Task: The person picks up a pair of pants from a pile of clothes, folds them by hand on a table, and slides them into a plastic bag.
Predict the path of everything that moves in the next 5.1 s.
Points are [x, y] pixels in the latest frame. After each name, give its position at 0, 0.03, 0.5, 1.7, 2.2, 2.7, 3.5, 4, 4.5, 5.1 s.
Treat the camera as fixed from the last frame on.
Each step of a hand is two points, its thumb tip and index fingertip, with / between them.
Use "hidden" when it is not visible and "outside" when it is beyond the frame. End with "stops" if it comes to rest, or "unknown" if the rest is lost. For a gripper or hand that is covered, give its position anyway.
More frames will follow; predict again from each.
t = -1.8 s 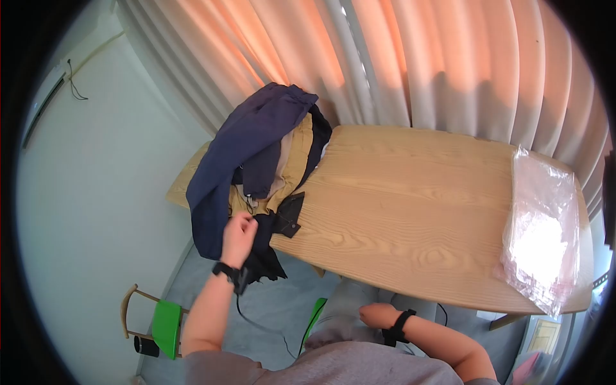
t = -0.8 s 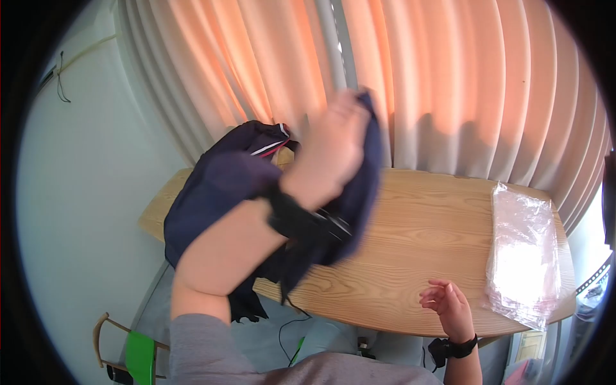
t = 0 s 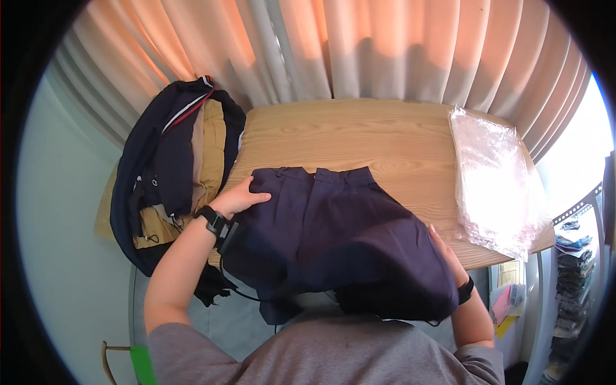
navy blue pants: [332, 241] [331, 239] [322, 239] hidden hidden hidden [525, 307] [499, 313] [498, 317] [502, 310]
left hand: [270, 194]/[258, 178] [271, 193]/[260, 179] [257, 180]/[260, 180] unknown
right hand: [431, 225]/[406, 227] [426, 224]/[401, 226] [374, 198]/[369, 206] unknown

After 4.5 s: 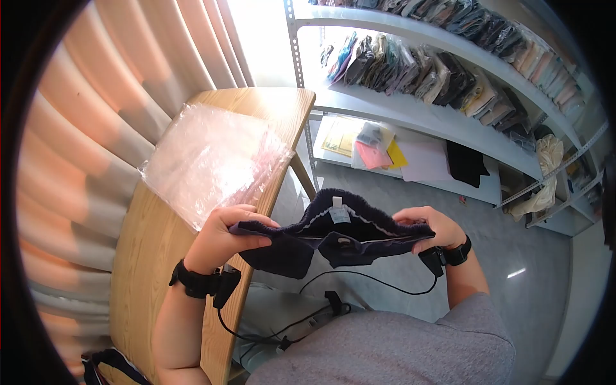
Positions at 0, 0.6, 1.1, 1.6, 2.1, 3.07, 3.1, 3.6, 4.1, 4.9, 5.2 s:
navy blue pants: [332, 241] [338, 223] [342, 190] [337, 216] [333, 215] [186, 311] [186, 316] [229, 358] [230, 323] [205, 321] [201, 323]
stack of clear plastic bags: [214, 164] [214, 164] [214, 164] [214, 164] [214, 164] [214, 164] [214, 164] [214, 164] [214, 164] [214, 164] [201, 162]
left hand: [267, 242]/[272, 226] [265, 214]/[264, 204] [332, 209]/[320, 186] [314, 216]/[313, 173] [324, 200]/[313, 179] unknown
right hand: [408, 243]/[396, 213] [411, 201]/[410, 188] [341, 200]/[341, 191] [344, 207]/[343, 186] [369, 201]/[372, 177] [351, 243]/[348, 238] [350, 243]/[347, 238] [329, 249]/[323, 243] [167, 279]/[149, 275] [185, 226]/[176, 195] [175, 216]/[172, 184]

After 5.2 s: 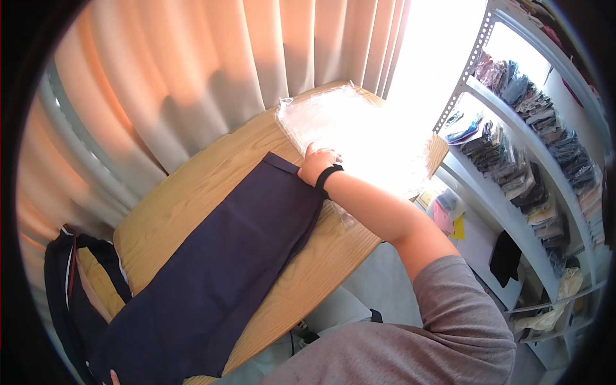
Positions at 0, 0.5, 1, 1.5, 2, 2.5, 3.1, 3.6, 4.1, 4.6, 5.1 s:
navy blue pants: [214, 274] [219, 280] [220, 282] [231, 283] [249, 268] [255, 267] [255, 267] [259, 257] [264, 247] [259, 255] [257, 256]
stack of clear plastic bags: [354, 142] [375, 123] [380, 123] stops
pile of navy and khaki clothes: [82, 294] [82, 294] [82, 294] [82, 294] [97, 344] [98, 337] [100, 329] [105, 331] stops
left hand: [113, 371]/[96, 366] [113, 370]/[95, 365] [109, 369]/[102, 367] [111, 365]/[107, 361] [146, 363]/[130, 352] [138, 370]/[127, 353] [133, 369]/[121, 354] [166, 328]/[149, 324] [141, 341]/[122, 331] [237, 354]/[221, 334] [241, 345]/[229, 326]
right hand: [303, 170]/[318, 142] [357, 153]/[357, 140] [328, 160]/[338, 148] [323, 162]/[321, 158] [339, 228]/[334, 201] [339, 224]/[334, 207] [349, 208]/[344, 192] [353, 209]/[350, 190] [373, 143]/[367, 145] [366, 190]/[372, 188] [370, 170]/[371, 175]

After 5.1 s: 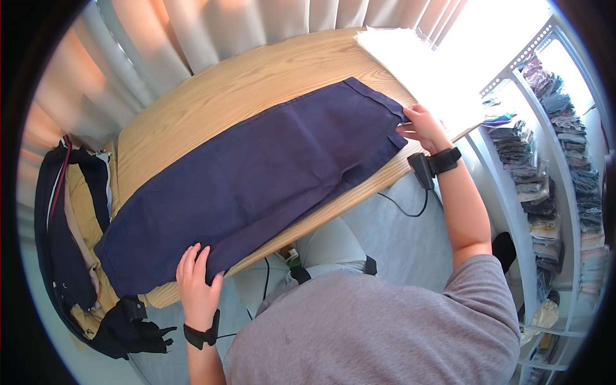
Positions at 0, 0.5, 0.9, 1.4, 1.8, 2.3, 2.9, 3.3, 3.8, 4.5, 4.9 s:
navy blue pants: [255, 183] [256, 184] [260, 187] [248, 188] [246, 189] [248, 191] [246, 185] [246, 191] [251, 195] [260, 187] [272, 184]
left hand: [216, 276]/[206, 251] [196, 282]/[195, 253] [209, 290]/[218, 266] [223, 274]/[229, 251] [219, 279]/[217, 254] [188, 275]/[190, 257] [173, 266]/[167, 264] [163, 264]/[158, 274] [157, 272]/[155, 280] [226, 257]/[219, 228] [230, 256]/[224, 226]
right hand: [402, 109]/[402, 115] [408, 126]/[402, 130] [399, 132]/[408, 133] [382, 125]/[387, 109] [254, 255]/[230, 239] [259, 242]/[240, 229] [264, 186]/[271, 180] [269, 189]/[280, 184] [297, 188]/[315, 188] [330, 179]/[340, 173] [401, 142]/[425, 130]

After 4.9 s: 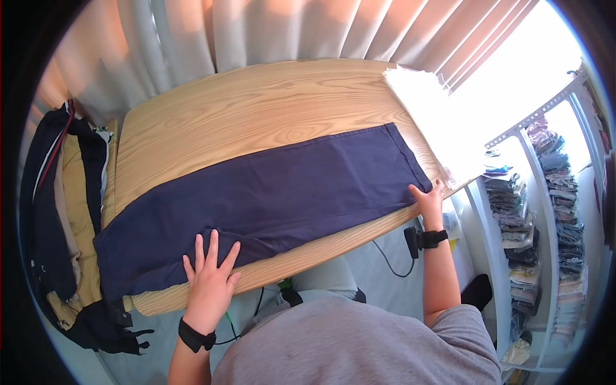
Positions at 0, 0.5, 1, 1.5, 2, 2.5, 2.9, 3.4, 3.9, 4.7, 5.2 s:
navy blue pants: [269, 200] [278, 193] [248, 206] [217, 216] [218, 215] [225, 213] [215, 217] [201, 223] [220, 211] [267, 194] [247, 203]
right hand: [412, 187]/[436, 179] [419, 173]/[409, 168] [362, 170]/[362, 160] [274, 246]/[252, 218] [333, 233]/[321, 192] [349, 212]/[328, 190] [348, 210]/[321, 188] [264, 252]/[242, 223] [336, 183]/[329, 173] [415, 152]/[403, 146] [321, 228]/[302, 197]

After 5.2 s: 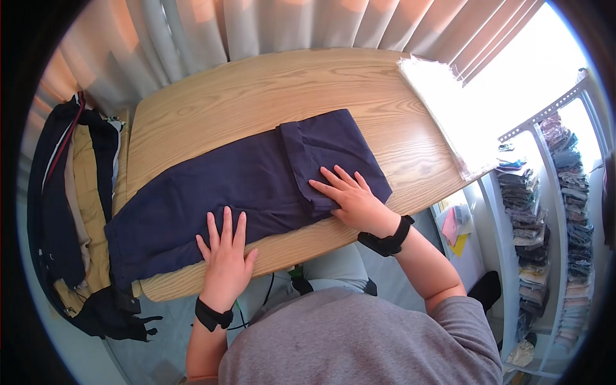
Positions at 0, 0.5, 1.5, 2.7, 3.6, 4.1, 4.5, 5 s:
navy blue pants: [260, 188] [253, 189] [191, 215] [179, 221] [222, 202] [240, 192] [351, 164] [358, 162]
right hand: [334, 214]/[316, 182] [388, 179]/[380, 173] [258, 239]/[224, 227] [258, 241]/[226, 233] [282, 193]/[284, 191] [271, 192]/[266, 184] [387, 168]/[379, 163] [468, 142]/[467, 140]

